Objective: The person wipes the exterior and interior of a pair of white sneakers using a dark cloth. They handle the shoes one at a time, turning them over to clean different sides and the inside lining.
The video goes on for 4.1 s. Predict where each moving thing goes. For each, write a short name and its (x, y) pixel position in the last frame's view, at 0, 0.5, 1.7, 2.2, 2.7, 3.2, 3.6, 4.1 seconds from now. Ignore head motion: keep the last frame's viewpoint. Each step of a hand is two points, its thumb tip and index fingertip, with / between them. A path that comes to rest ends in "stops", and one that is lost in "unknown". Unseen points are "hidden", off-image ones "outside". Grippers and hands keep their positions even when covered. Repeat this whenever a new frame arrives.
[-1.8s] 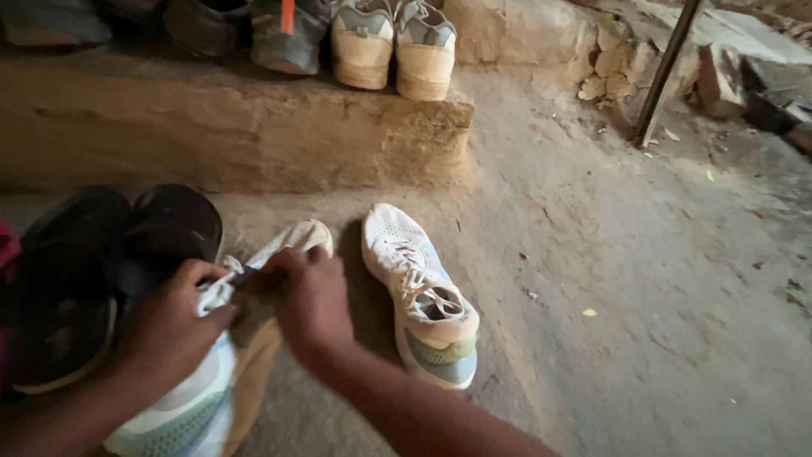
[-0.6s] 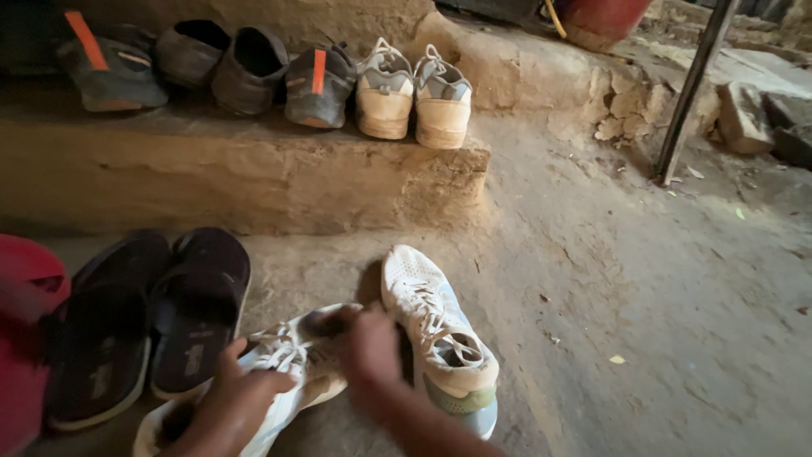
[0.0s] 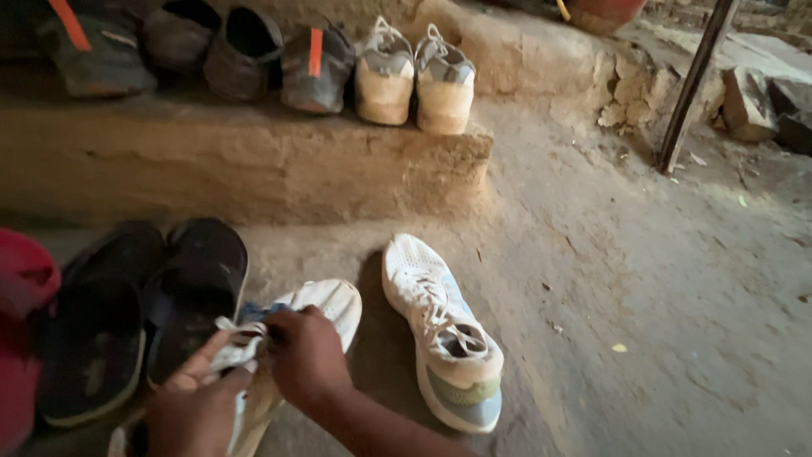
white sneaker with light blue panels: (251, 378) (241, 387) (239, 380) (254, 383) (263, 371) (274, 353) (271, 366) (274, 371)
dark blue cloth: (263, 320) (247, 311) (297, 292) (303, 285) (246, 293) (115, 348) (179, 322) (240, 297)
left hand: (252, 366)/(244, 336) (243, 358)/(226, 324) (247, 383)/(263, 365) (257, 382)/(269, 357) (263, 388)/(270, 361) (255, 382)/(247, 359) (259, 375)/(255, 358) (268, 376)/(273, 377)
right hand: (273, 338)/(263, 319) (268, 328)/(264, 310) (300, 316)/(293, 301) (311, 294)/(295, 287) (232, 320)/(215, 301) (143, 381)/(116, 380) outside (225, 323)/(230, 308)

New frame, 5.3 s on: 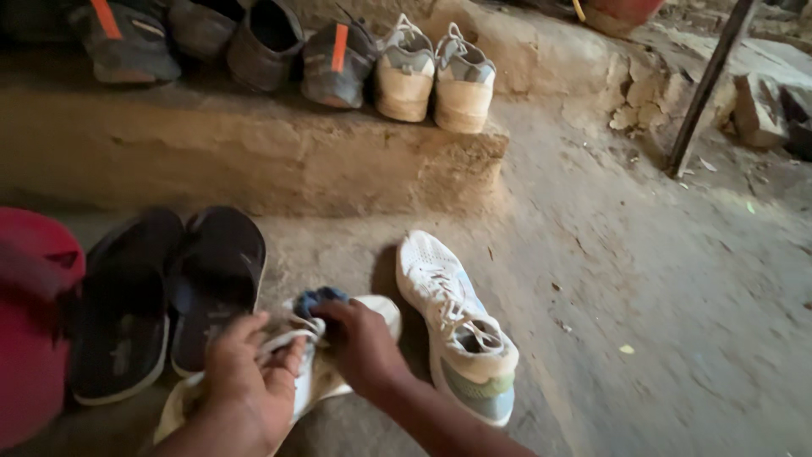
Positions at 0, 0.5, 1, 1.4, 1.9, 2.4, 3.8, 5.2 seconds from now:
white sneaker with light blue panels: (289, 374) (274, 378) (274, 395) (244, 403) (272, 408) (276, 404) (331, 341) (309, 326)
dark blue cloth: (320, 308) (366, 294) (353, 314) (340, 307) (347, 308) (345, 308) (341, 270) (322, 342)
left hand: (260, 316)/(274, 321) (318, 394)/(298, 333) (311, 377)/(312, 374) (282, 265)/(244, 282) (296, 407)/(310, 358) (276, 379)/(285, 369) (309, 306)/(308, 301) (293, 326)/(273, 306)
right hand: (329, 343)/(315, 309) (366, 308)/(363, 286) (360, 331)/(361, 322) (346, 313)/(349, 308) (349, 309)/(351, 305) (348, 317)/(353, 309) (339, 289)/(346, 267) (355, 352)/(329, 336)

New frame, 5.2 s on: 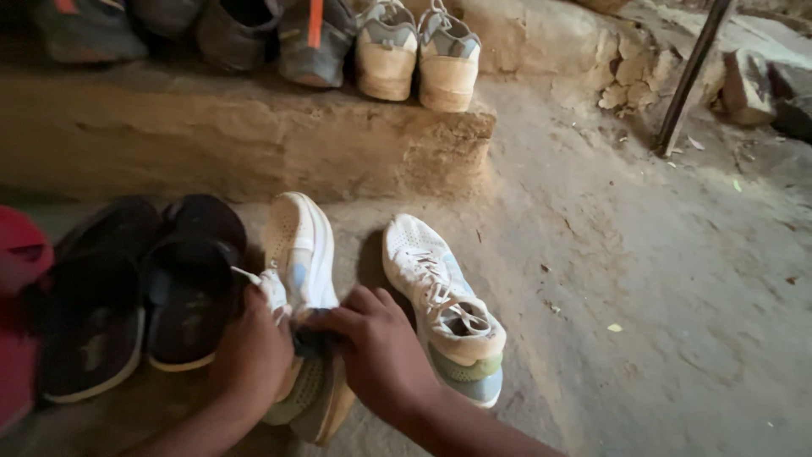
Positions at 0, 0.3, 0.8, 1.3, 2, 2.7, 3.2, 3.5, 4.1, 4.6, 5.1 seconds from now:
white sneaker with light blue panels: (299, 317) (302, 327) (303, 324) (296, 322) (297, 323) (288, 315) (285, 335) (293, 330) (296, 332) (297, 329) (300, 324)
dark blue cloth: (311, 333) (304, 287) (301, 247) (284, 290) (287, 279) (281, 328) (272, 331) (281, 302) (285, 280) (292, 289) (301, 321)
left hand: (283, 318)/(261, 298) (277, 326)/(256, 304) (272, 323)/(260, 313) (274, 325)/(263, 306) (265, 326)/(253, 304) (246, 296)/(254, 307) (257, 321)/(245, 327) (265, 328)/(252, 311) (261, 306)/(275, 324) (264, 314)/(283, 315) (271, 318)/(269, 312)
right hand: (345, 342)/(317, 326) (321, 286)/(302, 271) (313, 260)/(309, 239) (297, 317)/(278, 269) (302, 285)/(295, 271) (304, 332)/(285, 310) (301, 333)/(277, 316) (303, 308)/(289, 295) (298, 288)/(290, 274) (304, 302)/(303, 287) (313, 326)/(306, 307)

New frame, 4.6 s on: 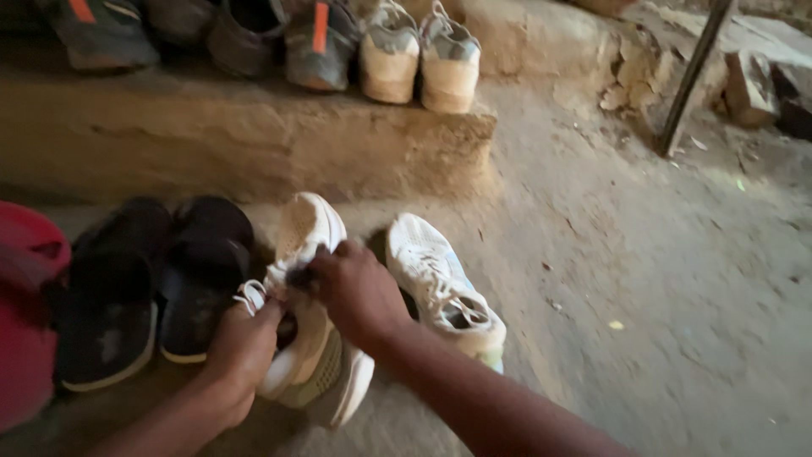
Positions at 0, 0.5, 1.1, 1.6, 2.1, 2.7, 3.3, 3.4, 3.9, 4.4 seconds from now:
white sneaker with light blue panels: (307, 315) (309, 311) (304, 311) (298, 310) (299, 312) (305, 312) (301, 331) (305, 346) (280, 333) (288, 332)
dark blue cloth: (302, 275) (311, 305) (310, 287) (310, 319) (323, 319) (318, 298) (318, 311) (330, 291) (277, 291) (300, 259)
left hand: (275, 300)/(293, 302) (282, 304)/(281, 300) (275, 305)/(276, 302) (283, 299)/(274, 312) (284, 300)/(278, 308) (284, 307)/(278, 312) (294, 302)/(279, 301) (290, 308)/(278, 311) (249, 335)/(234, 318) (266, 337)/(252, 319)
right hand: (314, 287)/(312, 273) (322, 309)/(316, 293) (325, 303)/(320, 287) (334, 339)/(325, 321) (331, 327)/(327, 312) (334, 304)/(322, 291) (336, 320)/(314, 303) (339, 297)/(326, 274) (299, 287)/(277, 275) (316, 255)/(299, 251)

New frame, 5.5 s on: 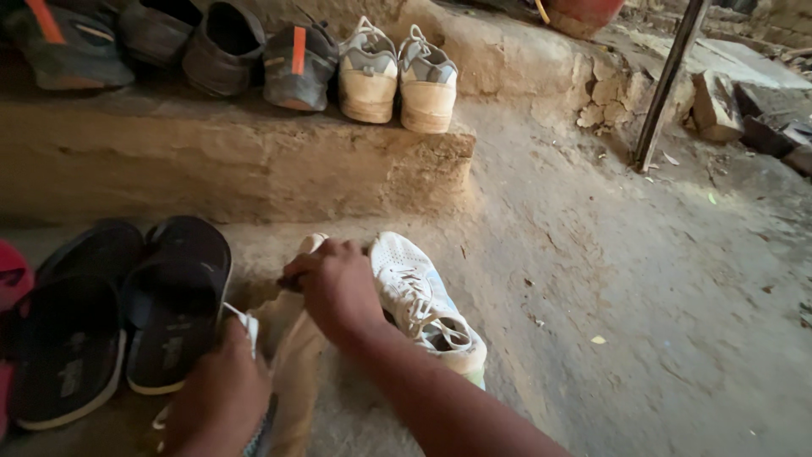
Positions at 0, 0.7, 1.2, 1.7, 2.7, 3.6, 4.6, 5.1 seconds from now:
white sneaker with light blue panels: (279, 358) (282, 367) (289, 365) (278, 366) (277, 358) (265, 369) (271, 372) (265, 383)
dark blue cloth: (293, 281) (281, 281) (304, 269) (288, 299) (293, 321) (287, 338) (306, 305) (314, 302)
left hand: (252, 358)/(241, 347) (250, 355)/(238, 336) (264, 347)/(246, 338) (251, 358)/(236, 343) (250, 325)/(256, 349) (277, 383)/(266, 367) (305, 349)/(296, 338) (303, 357)/(297, 343)
right hand: (304, 279)/(288, 272) (293, 293)/(294, 271) (313, 267)/(308, 258) (305, 300)/(287, 290) (308, 327)/(289, 314) (303, 376)/(290, 352) (311, 317)/(296, 302) (323, 296)/(322, 291)

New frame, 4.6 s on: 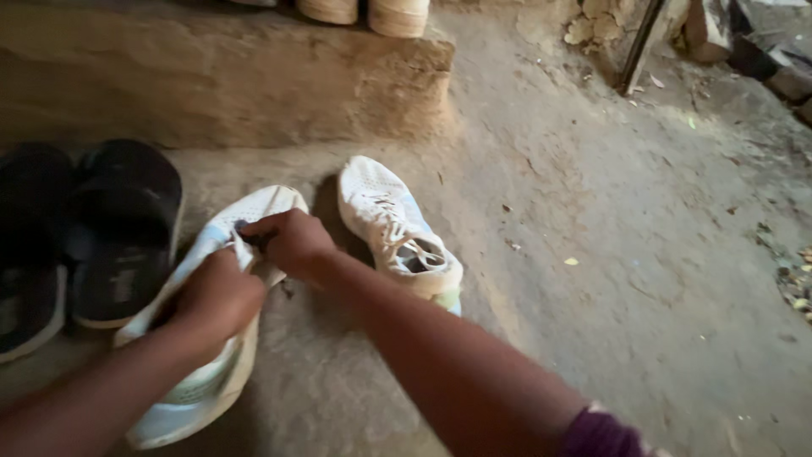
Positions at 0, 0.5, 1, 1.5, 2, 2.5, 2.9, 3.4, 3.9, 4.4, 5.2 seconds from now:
dark blue cloth: (251, 234) (263, 231) (270, 249) (254, 239) (236, 227) (231, 224) (239, 212) (255, 194) (235, 213) (246, 196) (274, 204)
right hand: (258, 246)/(240, 231) (272, 224)/(271, 219) (268, 251)/(242, 229) (276, 249)/(262, 233) (247, 247)/(243, 230) (248, 240)/(240, 225) (253, 222)/(251, 214) (277, 197)/(270, 187) (251, 212)/(254, 205) (244, 190)/(253, 185) (286, 229)/(263, 207)

